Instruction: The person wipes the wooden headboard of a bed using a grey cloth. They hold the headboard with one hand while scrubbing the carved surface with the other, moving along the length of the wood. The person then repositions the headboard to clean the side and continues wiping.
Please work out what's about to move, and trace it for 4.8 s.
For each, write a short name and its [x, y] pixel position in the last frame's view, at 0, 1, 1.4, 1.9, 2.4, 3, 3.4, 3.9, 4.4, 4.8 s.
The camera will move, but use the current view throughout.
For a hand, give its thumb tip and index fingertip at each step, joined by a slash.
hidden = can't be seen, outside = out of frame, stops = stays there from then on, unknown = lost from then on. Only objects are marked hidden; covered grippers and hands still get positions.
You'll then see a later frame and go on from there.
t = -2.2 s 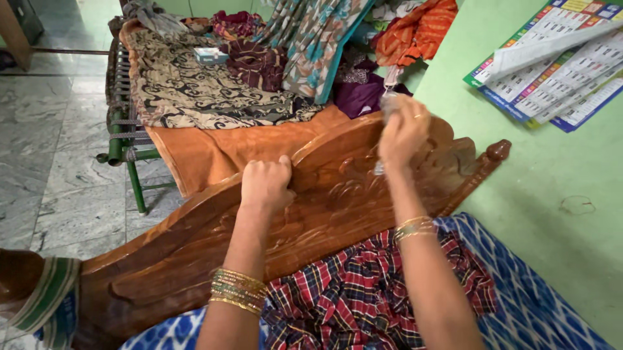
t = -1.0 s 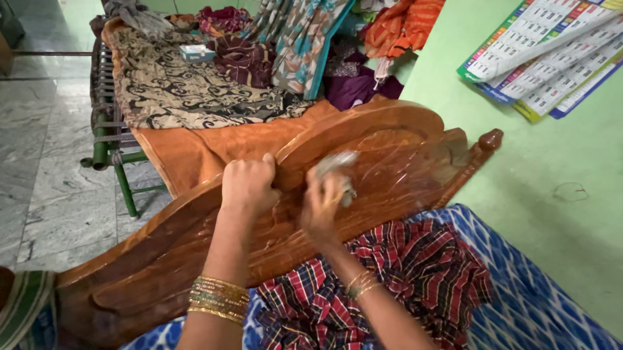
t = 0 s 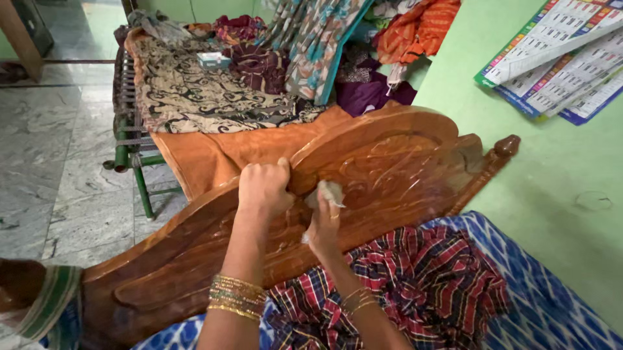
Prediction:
grey cloth: [325, 199] [294, 149] [294, 145] [228, 188] [161, 236] [252, 195] [250, 183] [257, 178] [266, 179] [281, 190]
left hand: [283, 192]/[281, 175] [254, 209]/[224, 196] [211, 239]/[174, 234] [191, 232]/[165, 214] [111, 213]/[105, 205] [108, 217]/[111, 207] [116, 215]/[114, 206] [124, 212]/[117, 207] [127, 212]/[121, 210] [123, 209]/[119, 205]
right hand: [316, 208]/[320, 190] [295, 149]/[290, 149] [297, 146]/[290, 141] [211, 184]/[210, 180] [145, 257]/[146, 249] [254, 171]/[256, 165] [242, 174]/[261, 160] [249, 175]/[272, 162] [270, 175]/[279, 165] [285, 192]/[291, 174]

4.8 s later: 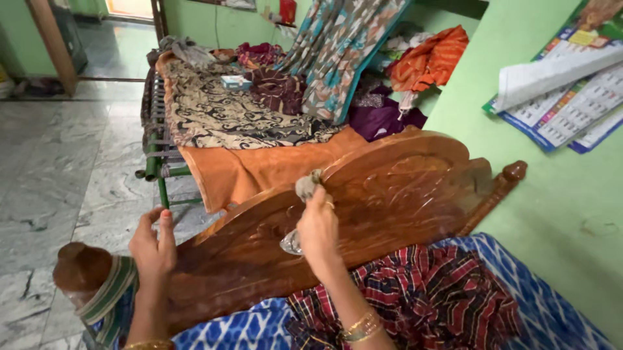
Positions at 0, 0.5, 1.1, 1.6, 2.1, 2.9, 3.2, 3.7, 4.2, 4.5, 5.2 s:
grey cloth: [306, 199] [373, 151] [312, 195] [214, 239] [175, 262] [83, 254] [87, 267] [86, 279] [95, 284] [69, 296] [290, 197]
left hand: [166, 212]/[161, 209] [166, 213]/[163, 211] [170, 212]/[165, 206] [149, 212]/[142, 198] [75, 214]/[85, 220] outside outside outside outside/[7, 227] outside/[12, 233] [227, 201]/[229, 206]
right hand: [310, 201]/[316, 185] [366, 135]/[371, 126] [291, 168]/[293, 179] [168, 246]/[180, 242] [123, 248]/[131, 248] [49, 293]/[54, 285] [54, 297]/[58, 290] [51, 281]/[72, 263] [44, 281]/[37, 275] [68, 313]/[49, 307] [272, 184]/[276, 174]

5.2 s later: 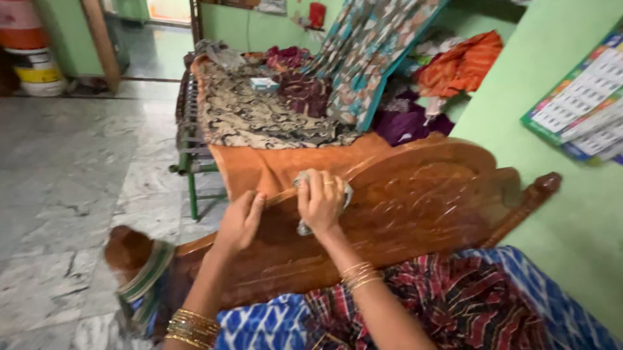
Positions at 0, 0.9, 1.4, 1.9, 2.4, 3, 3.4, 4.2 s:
grey cloth: [319, 194] [389, 153] [407, 153] [432, 149] [394, 179] [386, 165] [343, 241] [320, 237]
left hand: [263, 195]/[262, 200] [275, 183]/[273, 197] [272, 183]/[269, 196] [274, 188]/[268, 196] [274, 189]/[268, 197] [275, 192]/[270, 200] [274, 194]/[270, 201] [275, 198]/[273, 203]
right hand: [303, 181]/[307, 173] [375, 142]/[378, 135] [411, 155]/[414, 133] [416, 157]/[447, 151] [370, 193]/[399, 177] [369, 180]/[383, 161] [326, 254]/[327, 241] [297, 247]/[298, 234]

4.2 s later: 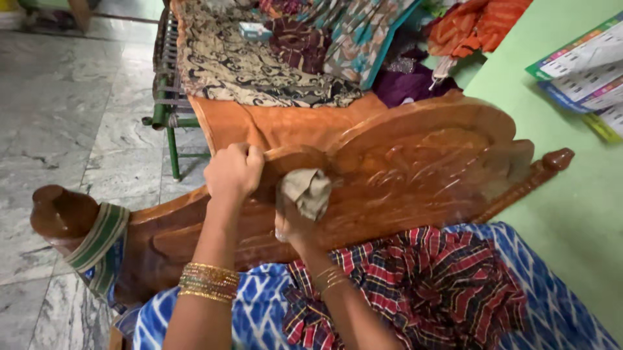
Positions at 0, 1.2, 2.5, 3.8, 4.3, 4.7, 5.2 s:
grey cloth: [305, 192] [285, 196] [250, 246] [387, 144] [424, 135] [457, 135] [429, 127]
left hand: [252, 146]/[250, 152] [251, 142]/[245, 156] [277, 158]/[245, 165] [266, 161]/[236, 169] stops
right hand: [279, 203]/[281, 189] [259, 208]/[264, 188] [260, 253]/[250, 246] [355, 110]/[367, 107] [446, 88]/[444, 82] [484, 90]/[482, 92] [435, 73]/[450, 89]

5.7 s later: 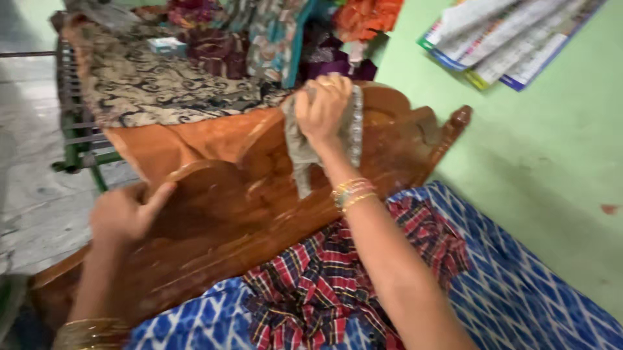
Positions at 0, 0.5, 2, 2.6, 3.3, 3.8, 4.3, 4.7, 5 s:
grey cloth: [316, 134] [317, 136] [323, 121] [396, 129] [325, 119] [310, 128] [396, 137] [391, 110] [361, 108]
left hand: [169, 187]/[143, 206] [267, 162]/[269, 106] [267, 158]/[268, 102] [268, 163]/[271, 105] [265, 155]/[272, 100] [262, 148]/[255, 111] [263, 155]/[256, 113] [261, 149]/[252, 111] [255, 172]/[244, 143]
right hand: [302, 87]/[306, 86] [300, 99]/[303, 97] [325, 102]/[340, 73] [408, 109]/[399, 112] [297, 77]/[306, 86] [287, 102]/[292, 89] [419, 96]/[414, 91] [401, 67]/[388, 66] [342, 80]/[338, 77]

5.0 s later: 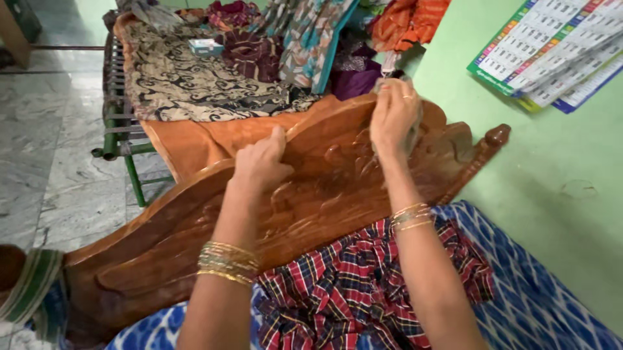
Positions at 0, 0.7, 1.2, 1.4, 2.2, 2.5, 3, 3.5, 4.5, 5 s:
grey cloth: [397, 117] [318, 127] [410, 153] [393, 148] [360, 159] [360, 177] [342, 156] [326, 120] [344, 120] [332, 130]
left hand: [286, 168]/[279, 139] [272, 170]/[272, 132] [275, 176]/[274, 139] [277, 176]/[274, 136] [272, 175]/[271, 139] [273, 176]/[271, 138] [275, 174]/[277, 142] [274, 170]/[274, 138] [275, 175]/[275, 135] [283, 170]/[276, 145]
right hand: [381, 88]/[377, 84] [302, 151]/[296, 138] [403, 147]/[416, 142] [380, 146]/[398, 139] [352, 172]/[352, 162] [335, 182]/[355, 171] [305, 166]/[326, 149] [321, 132]/[340, 103] [339, 95]/[347, 93] [337, 152]/[347, 128]

